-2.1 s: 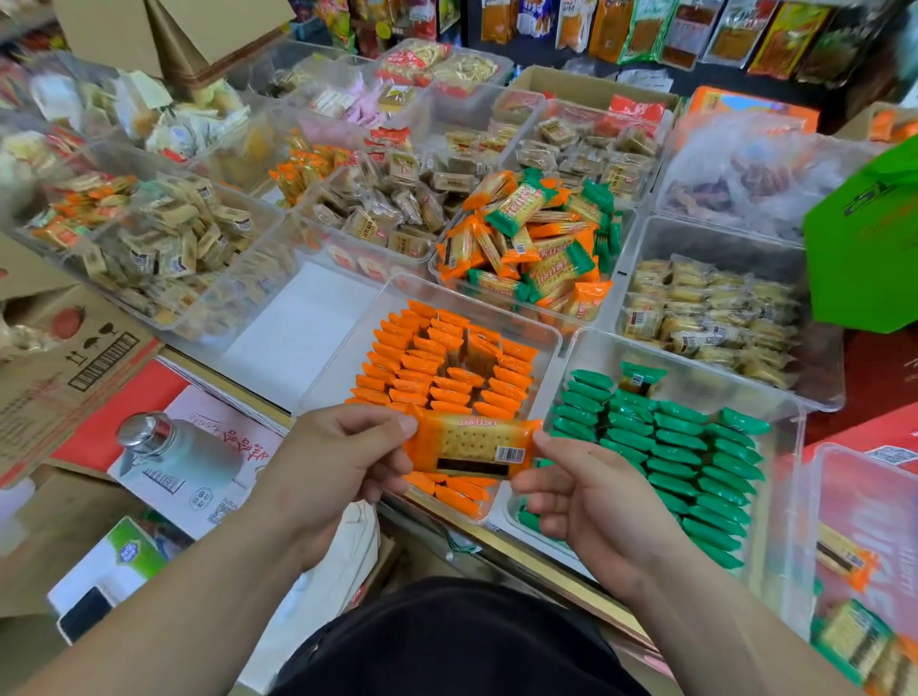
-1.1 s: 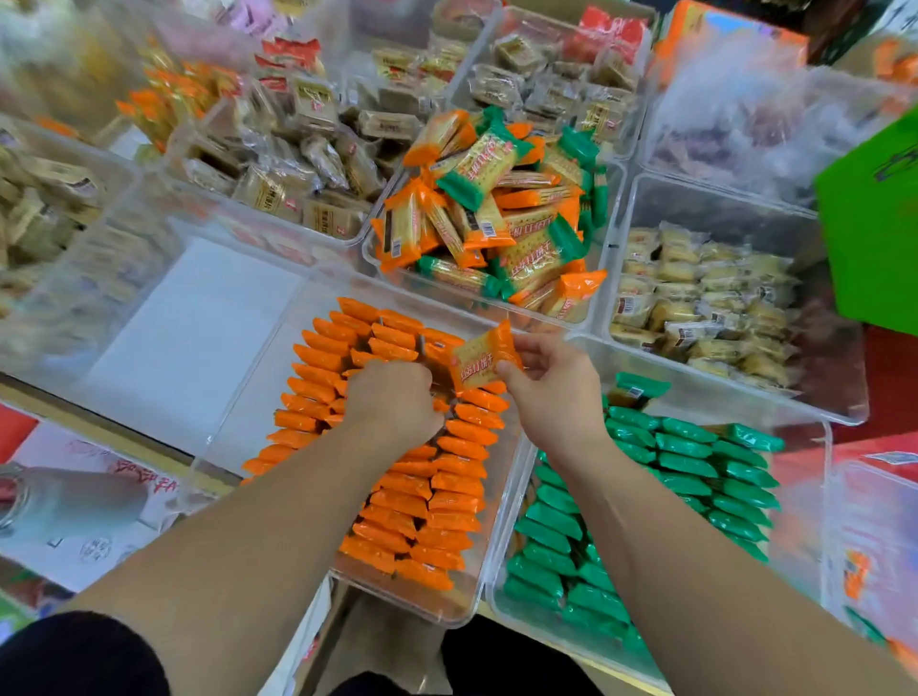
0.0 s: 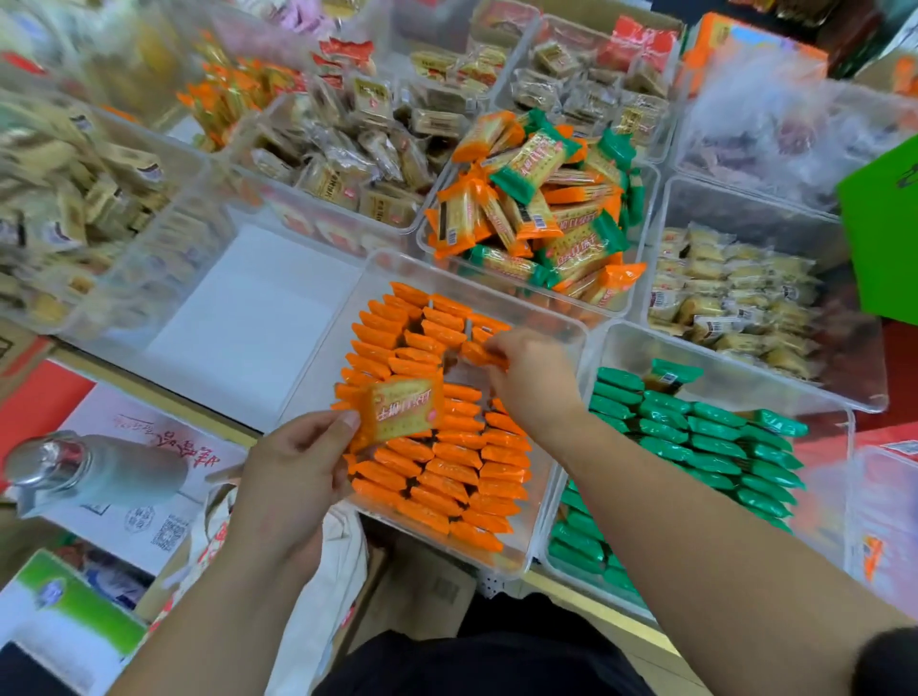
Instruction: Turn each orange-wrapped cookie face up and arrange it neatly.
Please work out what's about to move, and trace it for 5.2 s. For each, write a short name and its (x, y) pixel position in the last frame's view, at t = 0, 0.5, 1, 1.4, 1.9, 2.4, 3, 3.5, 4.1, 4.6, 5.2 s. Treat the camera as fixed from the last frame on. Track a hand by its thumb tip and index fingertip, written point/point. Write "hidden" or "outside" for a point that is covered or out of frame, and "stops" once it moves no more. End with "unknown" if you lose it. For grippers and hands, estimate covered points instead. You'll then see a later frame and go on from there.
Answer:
orange-wrapped cookie: (485, 354) (464, 378) stops
orange-wrapped cookie: (400, 408) (381, 450) (493, 489) (521, 511) (539, 510) (534, 552) (518, 474) (526, 344) (473, 366) stops
orange-wrapped cookie: hidden hidden hidden hidden hidden hidden hidden hidden hidden (487, 341) (536, 370)
left hand: (349, 418)/(360, 419) (330, 460)/(343, 459) (416, 480)/(437, 487) (422, 490)/(442, 499) (425, 492)/(459, 469) (435, 514)/(446, 524) (426, 468)/(446, 467) (471, 436)/(448, 387) (475, 437)/(455, 368) (495, 424)/(473, 358) (467, 378)/(483, 370)
right hand: (491, 361)/(488, 353) (494, 395)/(467, 377) (547, 480)/(547, 474) (595, 509)/(594, 511) (619, 506)/(624, 485) (616, 526)/(634, 566) (596, 450)/(564, 465) (545, 346)/(553, 316) (485, 369)/(481, 359) (515, 338)/(507, 334) (587, 374)/(594, 382)

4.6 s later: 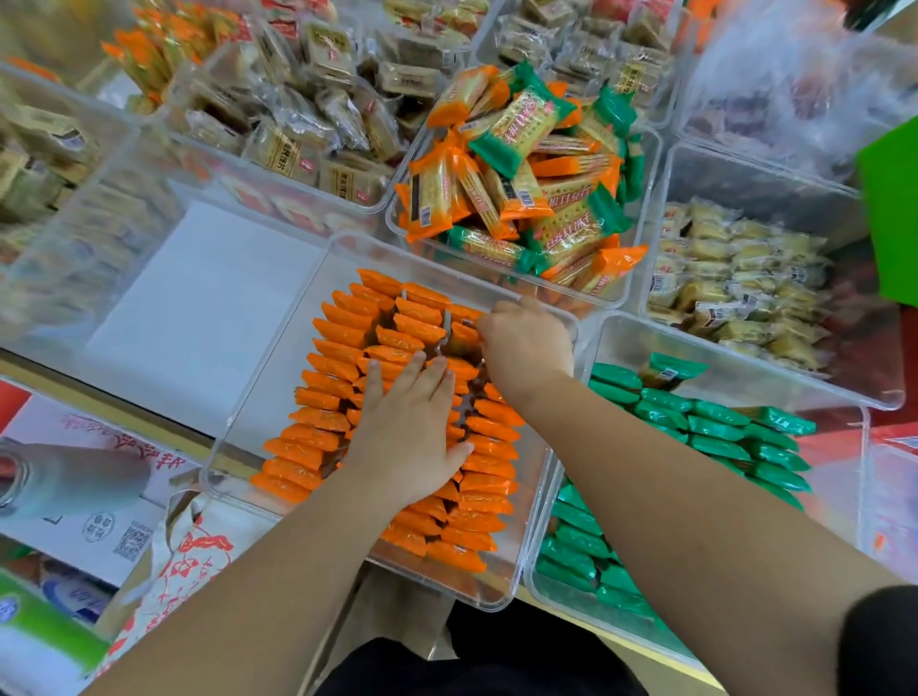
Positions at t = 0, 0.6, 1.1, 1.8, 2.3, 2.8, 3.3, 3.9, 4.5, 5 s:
orange-wrapped cookie: (468, 336) (521, 384) (502, 587) (551, 610) (554, 695) (502, 575) (515, 355) (451, 348) hidden hidden
left hand: (477, 432)/(452, 357) (441, 392)/(460, 382) (409, 580)/(389, 571) (418, 643)/(469, 627) (436, 679)/outside (396, 562)/(410, 603) (454, 436)/(438, 387) (453, 463)/(439, 406) stops
right hand: (499, 332)/(490, 327) (582, 390)/(590, 400) (618, 607)/(636, 625) (632, 612)/(589, 568) (644, 657)/(680, 685) (596, 608)/(578, 562) (553, 366)/(554, 360) (458, 348)/(466, 352) (489, 327)/(493, 331) (506, 306)/(507, 318)

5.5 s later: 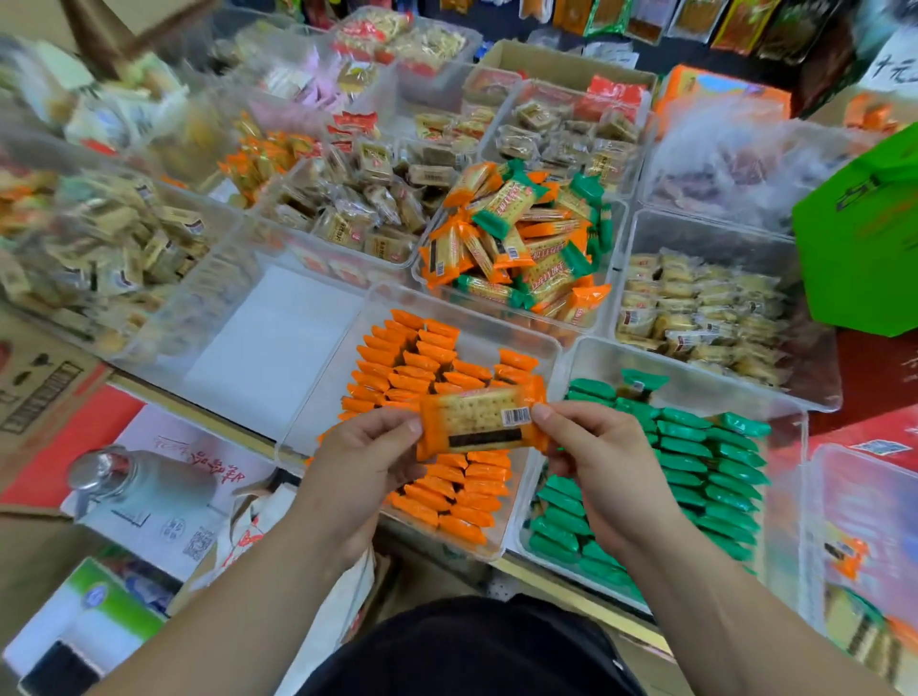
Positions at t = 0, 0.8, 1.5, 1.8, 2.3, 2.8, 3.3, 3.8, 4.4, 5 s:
orange-wrapped cookie: (482, 419) (467, 487) (467, 491) (481, 464) (493, 350) (468, 355) stops
left hand: (413, 427)/(429, 425) (396, 484)/(404, 458) (402, 462)/(406, 475) (412, 460)/(424, 462) (386, 464)/(367, 453) (371, 473)/(355, 463) (362, 470)/(355, 459) (336, 489)/(337, 464) (350, 497)/(338, 462) (315, 482)/(331, 465)
right hand: (537, 409)/(522, 420) (528, 486)/(535, 462) (522, 494)/(558, 516) (540, 445)/(515, 463) (513, 344)/(519, 326) (475, 355)/(482, 351) (443, 391)/(447, 376) (378, 491)/(396, 482) (383, 478)/(389, 477) (423, 450)/(423, 473)

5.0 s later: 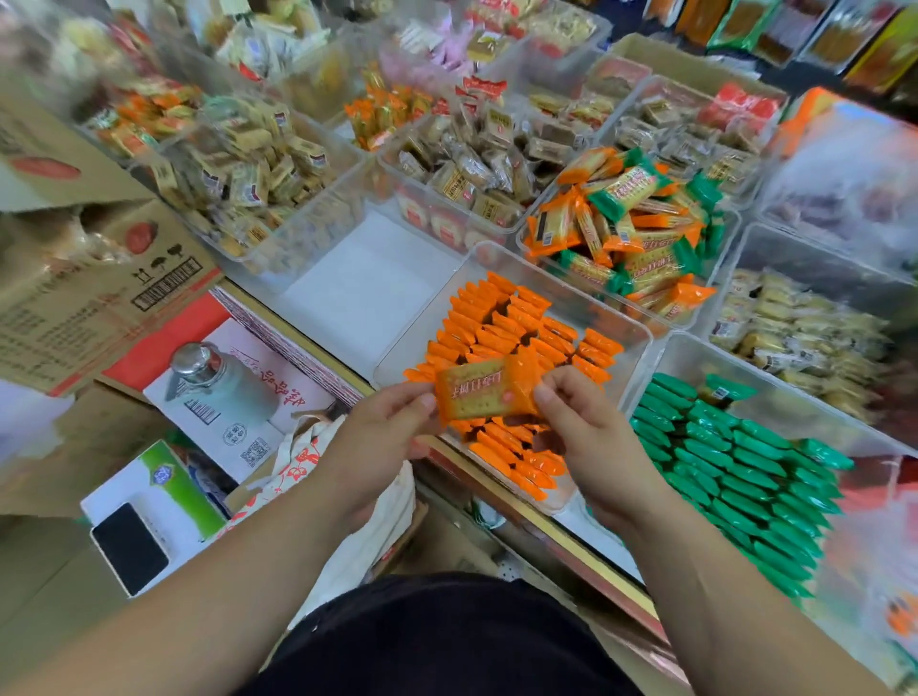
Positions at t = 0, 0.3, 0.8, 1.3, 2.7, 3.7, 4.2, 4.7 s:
orange-wrapped cookie: (488, 389) (458, 443) (391, 538) (348, 512) (467, 394) (461, 409) hidden hidden
orange-wrapped cookie: hidden hidden hidden hidden hidden hidden (474, 396) (517, 397)
left hand: (426, 398)/(437, 388) (380, 443)/(390, 434) (307, 542)/(332, 509) (263, 545)/(267, 525) (401, 465)/(409, 407) (450, 462)/(451, 412) (456, 459)/(446, 424) (461, 469)/(468, 429)
right hand: (537, 388)/(534, 408) (522, 463)/(517, 470) (447, 549)/(468, 527) (420, 533)/(394, 506) (482, 390)/(484, 364) (455, 423)/(464, 412) (470, 397)/(474, 401) (537, 398)/(545, 408)

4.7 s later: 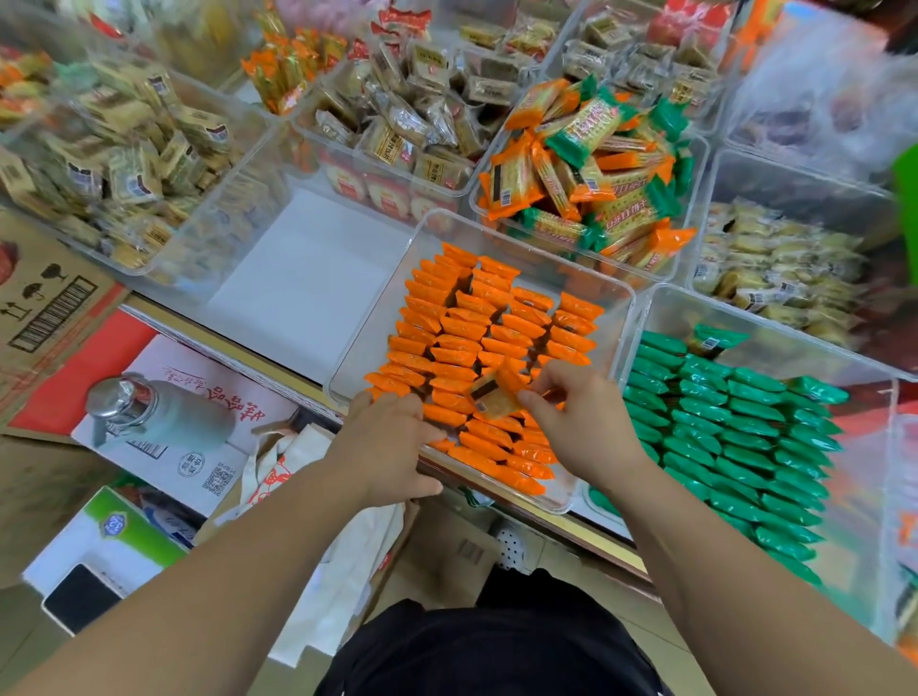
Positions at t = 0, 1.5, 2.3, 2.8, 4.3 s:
orange-wrapped cookie: (499, 392) (438, 539) (463, 549) (448, 536) (492, 413)
left hand: (448, 479)/(449, 429) (344, 532)/(359, 519) (356, 557)/(382, 544) (343, 513)/(367, 528) (432, 379)/(423, 385)
right hand: (522, 388)/(533, 399) (517, 533)/(528, 535) (540, 556)/(504, 515) (517, 513)/(556, 551) (516, 423)/(514, 402)

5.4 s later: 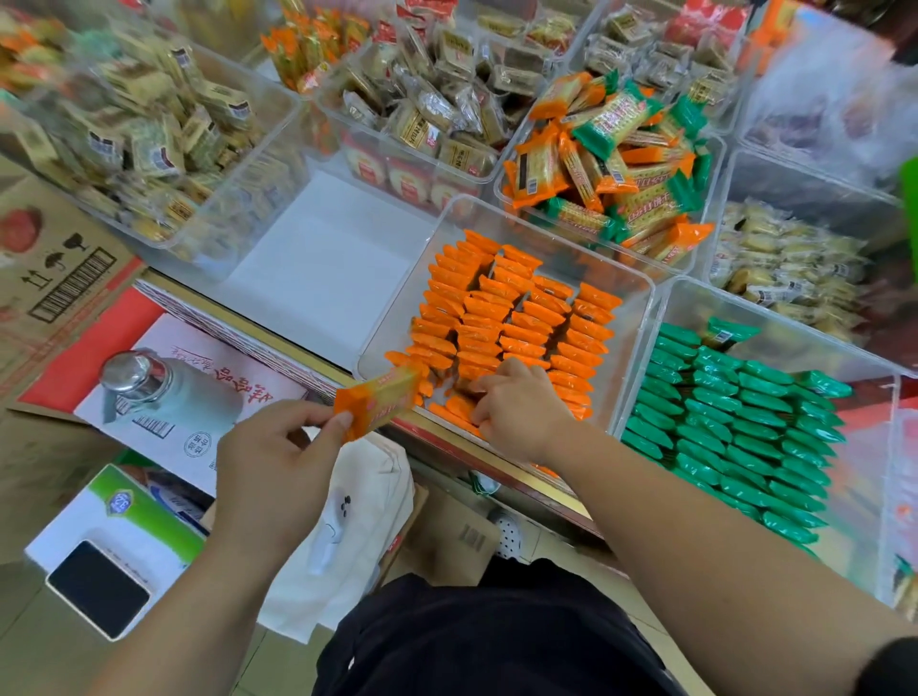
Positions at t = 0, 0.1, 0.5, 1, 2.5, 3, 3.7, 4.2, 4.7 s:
orange-wrapped cookie: (379, 400) (382, 413) (414, 439) (491, 502) (506, 513) (539, 406) (511, 395) (493, 368) (464, 393)
orange-wrapped cookie: hidden hidden hidden hidden hidden hidden hidden (452, 330) (392, 362)
left hand: (340, 410)/(344, 418) (340, 416)/(345, 421) (371, 450)/(377, 462) (420, 506)/(418, 498) (431, 484)/(439, 526) (453, 432)/(479, 407) (476, 360)/(464, 357) (434, 317)/(429, 324) (357, 370)/(359, 380)
right hand: (484, 412)/(475, 435) (483, 411)/(474, 434) (518, 411)/(492, 402) (558, 500)/(564, 505) (576, 485)/(590, 506) (580, 403)/(589, 388) (535, 415)/(529, 388) (494, 376)/(493, 354) (485, 394)/(475, 399)

